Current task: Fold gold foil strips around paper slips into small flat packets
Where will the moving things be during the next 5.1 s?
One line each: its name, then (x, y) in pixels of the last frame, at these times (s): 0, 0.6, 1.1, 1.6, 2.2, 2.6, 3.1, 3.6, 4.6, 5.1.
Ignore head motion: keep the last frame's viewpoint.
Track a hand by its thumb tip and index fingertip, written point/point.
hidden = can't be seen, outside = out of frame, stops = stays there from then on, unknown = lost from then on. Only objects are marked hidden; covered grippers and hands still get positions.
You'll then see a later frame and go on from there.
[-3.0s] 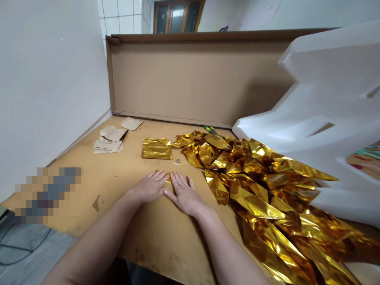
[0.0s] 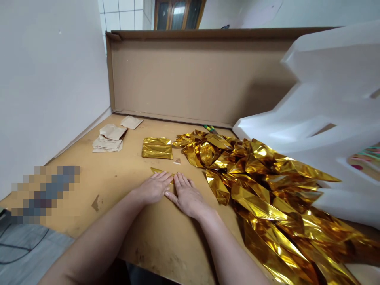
left hand: (168, 188)/(172, 178) (157, 176)/(158, 177) (154, 174)/(154, 176) (153, 176)/(154, 175) (155, 175)/(158, 173) (160, 176)/(159, 179) (155, 171)/(155, 174) (151, 170)/(154, 170) (150, 170)/(155, 171) (156, 171)/(156, 170)
right hand: (163, 188)/(172, 175) (170, 182)/(172, 179) (177, 179)/(175, 179) (177, 184)/(177, 185) (176, 179)/(178, 181) (172, 178)/(172, 180) (175, 175)/(174, 179) (176, 175)/(173, 175) (176, 173)/(175, 171) (175, 175)/(175, 172)

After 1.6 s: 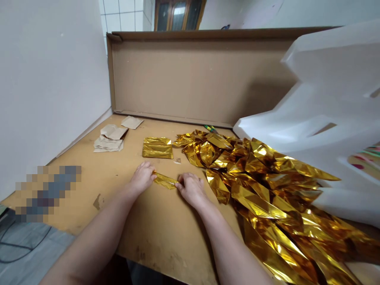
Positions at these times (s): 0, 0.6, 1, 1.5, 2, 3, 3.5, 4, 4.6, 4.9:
folded gold foil strip: (166, 180) (165, 179) (167, 178) (166, 175) (165, 172) (165, 170) (167, 172) stops
right hand: (177, 183)/(178, 184) (176, 179)/(178, 180) (172, 177)/(173, 179) (175, 175)/(175, 178) (177, 174)/(173, 175) (176, 173)/(176, 171) (176, 174)/(176, 171) (177, 175)/(175, 173) stops

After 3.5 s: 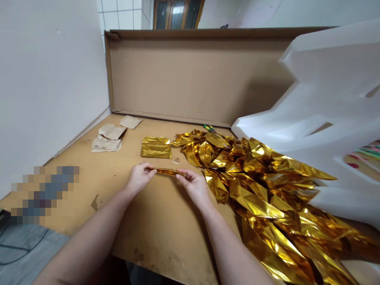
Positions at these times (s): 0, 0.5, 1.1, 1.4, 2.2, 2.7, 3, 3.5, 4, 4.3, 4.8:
left hand: (155, 171)/(155, 170) (152, 171)/(155, 170) (153, 170)/(154, 170) (153, 168)/(153, 176) (153, 169)/(151, 177) (154, 169)/(153, 177) (154, 169)/(153, 177) (154, 168)/(153, 176) (154, 169)/(151, 176) (153, 168)/(151, 176) (152, 166)/(148, 175)
right hand: (174, 174)/(174, 171) (176, 175)/(173, 173) (178, 174)/(172, 172) (177, 174)/(171, 172) (176, 175)/(168, 173) (175, 175)/(168, 173) (174, 176)/(167, 174) (175, 175)/(168, 172) (176, 175)/(169, 171) stops

